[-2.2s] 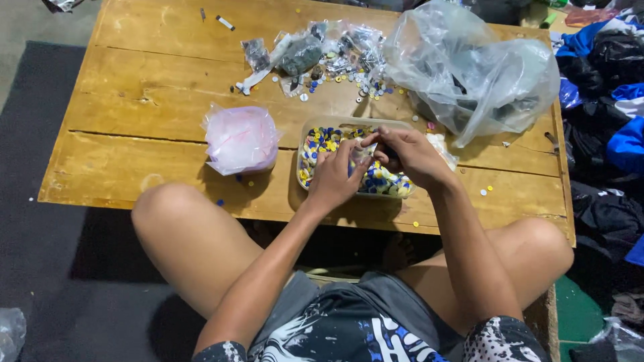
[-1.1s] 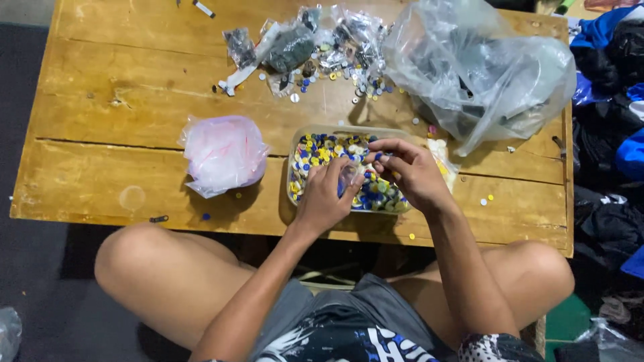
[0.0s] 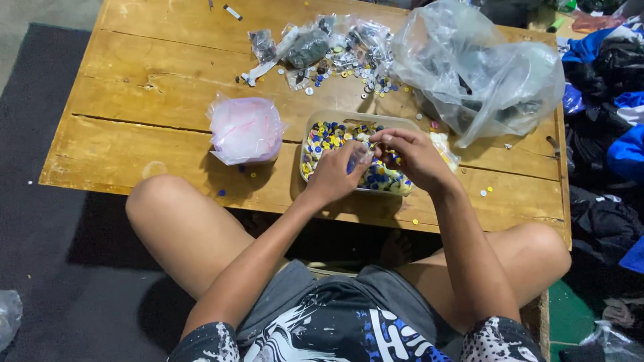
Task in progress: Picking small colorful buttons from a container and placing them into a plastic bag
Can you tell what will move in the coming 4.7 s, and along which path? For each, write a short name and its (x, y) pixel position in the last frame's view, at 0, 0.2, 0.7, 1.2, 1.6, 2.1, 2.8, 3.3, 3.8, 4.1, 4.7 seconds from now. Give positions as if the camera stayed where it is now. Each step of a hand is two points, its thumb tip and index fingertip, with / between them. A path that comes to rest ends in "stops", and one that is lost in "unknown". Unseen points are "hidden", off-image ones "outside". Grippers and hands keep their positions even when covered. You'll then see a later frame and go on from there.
left hand: (368, 164)/(364, 152) (369, 152)/(361, 148) (368, 150)/(362, 149) (366, 167)/(361, 151) (364, 166)/(359, 154) (361, 170)/(359, 153) (365, 172)/(362, 154) (371, 162)/(368, 142) (370, 159)/(367, 139) (369, 163)/(364, 140) (360, 158)/(351, 118)
right hand: (384, 136)/(374, 137) (391, 130)/(380, 130) (374, 146)/(375, 134) (374, 139)/(373, 129) (371, 145)/(364, 133) (371, 147)/(361, 138) (371, 146)/(362, 139) (384, 134)/(384, 124) (370, 137)/(371, 128) (369, 138)/(368, 127) (384, 148)/(379, 124)

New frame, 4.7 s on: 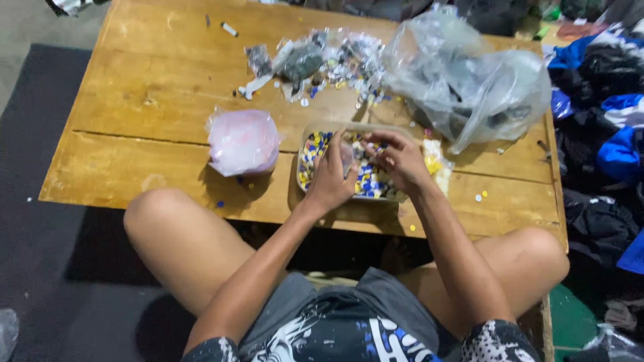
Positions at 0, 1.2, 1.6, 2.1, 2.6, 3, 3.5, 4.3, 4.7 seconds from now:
left hand: (355, 165)/(346, 127) (352, 167)/(357, 126) (358, 176)/(359, 141) (350, 169)/(353, 147) (351, 168)/(353, 152) (354, 169)/(352, 151) (347, 165)/(348, 147) (346, 166)/(343, 149) (334, 160)/(335, 140)
right hand: (379, 156)/(373, 133) (378, 157)/(361, 154) (383, 151)/(374, 142) (392, 156)/(377, 157) (384, 160)/(371, 162) (376, 163)/(364, 160) (361, 168)/(359, 159) (354, 169)/(352, 159) (356, 163)/(355, 155)

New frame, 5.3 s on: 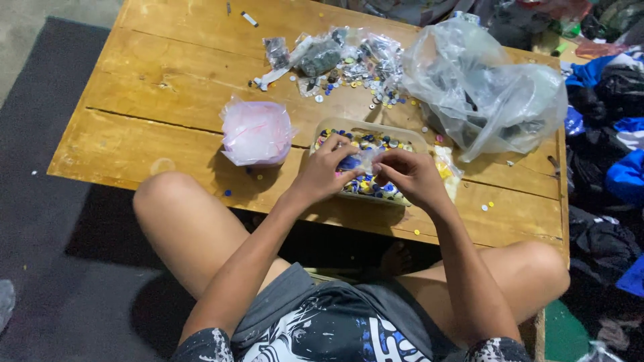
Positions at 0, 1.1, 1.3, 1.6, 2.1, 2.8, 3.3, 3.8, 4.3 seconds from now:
small clear plastic bag of blue buttons: (357, 161) (303, 135) (302, 127) (303, 134) (306, 139) (334, 149) (342, 159) (338, 159) (325, 149)
left hand: (360, 173)/(360, 153) (316, 128)/(317, 122) (303, 120)/(310, 110) (301, 127)/(310, 125) (307, 131)/(314, 130) (347, 142)/(341, 138) (361, 159)/(351, 150) (357, 153)/(348, 149) (341, 141)/(330, 135)
right hand: (374, 169)/(372, 163) (319, 165)/(319, 150) (348, 169)/(346, 164) (341, 159)/(345, 156) (330, 159)/(326, 154) (370, 162)/(368, 153) (378, 152)/(380, 142) (383, 155)/(378, 143) (319, 173)/(330, 154)

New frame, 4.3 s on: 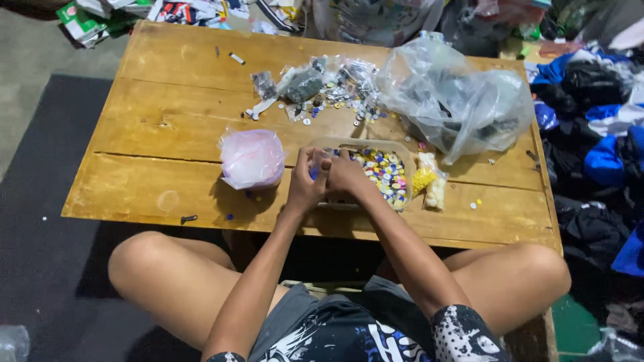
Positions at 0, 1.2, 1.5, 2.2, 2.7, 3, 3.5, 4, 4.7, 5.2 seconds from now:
small clear plastic bag of blue buttons: (317, 165) (321, 163) (322, 163) (333, 171) (333, 171) (335, 169) (341, 174) (339, 172) (334, 166) (329, 165)
left hand: (330, 156)/(320, 153) (329, 152)/(329, 154) (330, 152)/(329, 156) (351, 166)/(341, 163) (350, 166)/(339, 162) (352, 165)/(341, 162) (359, 173)/(349, 166) (357, 172)/(342, 163) (350, 164)/(337, 157) (344, 159)/(336, 154)
right hand: (316, 189)/(324, 171) (367, 169)/(363, 163) (383, 169)/(370, 164) (384, 163)/(379, 158) (382, 164)/(382, 162) (371, 164)/(370, 157) (365, 164)/(363, 158) (372, 156)/(369, 147) (359, 171)/(354, 158) (366, 167)/(363, 156)

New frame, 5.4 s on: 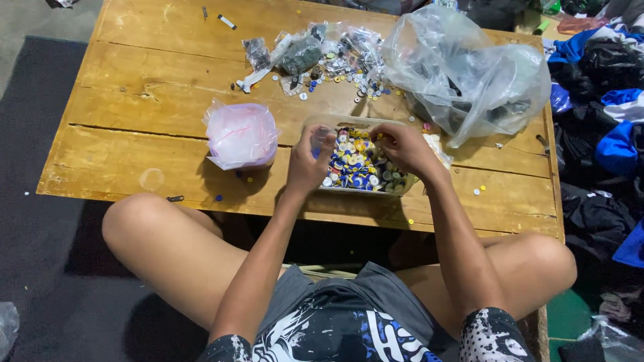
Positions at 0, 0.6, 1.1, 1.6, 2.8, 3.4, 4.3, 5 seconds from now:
small clear plastic bag of blue buttons: (320, 142) (313, 136) (321, 143) (332, 146) (341, 150) (347, 157) (349, 149) (347, 146)
left hand: (335, 134)/(328, 132) (327, 129)/(319, 127) (341, 139)/(329, 132) (353, 147)/(339, 136) (357, 157)/(343, 144) (354, 168)/(346, 145) (344, 164)/(350, 136) (341, 159)/(343, 147)
right hand: (380, 145)/(371, 137) (347, 171)/(340, 162) (357, 162)/(352, 153) (364, 149)/(360, 143) (368, 147)/(364, 138) (361, 151)/(354, 140) (371, 147)/(363, 138) (370, 143)/(366, 139)

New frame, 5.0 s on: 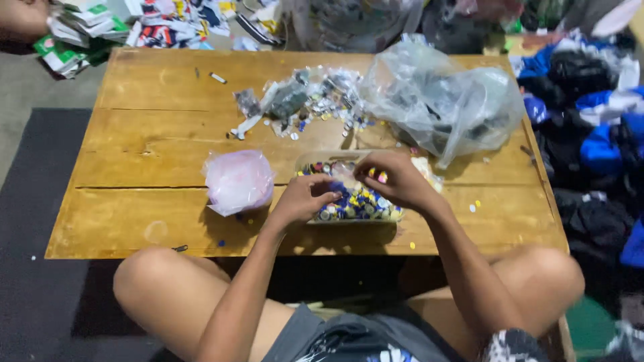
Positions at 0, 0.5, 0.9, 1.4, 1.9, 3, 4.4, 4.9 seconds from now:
small clear plastic bag of blue buttons: (340, 182) (340, 185) (326, 178) (317, 176) (365, 215) (308, 170) (331, 183) (317, 177)
left hand: (336, 195)/(337, 182) (344, 198)/(340, 193) (344, 187)/(337, 168) (332, 174)/(332, 173) (381, 220)/(375, 220) (325, 165)/(318, 159) (348, 190)/(339, 180) (331, 170)/(327, 174)
right hand: (360, 178)/(356, 174) (356, 183)/(355, 177) (373, 157)/(363, 149) (358, 195)/(359, 166) (352, 169)/(353, 161) (360, 172)/(356, 170) (353, 173)/(345, 164) (348, 181)/(344, 172)

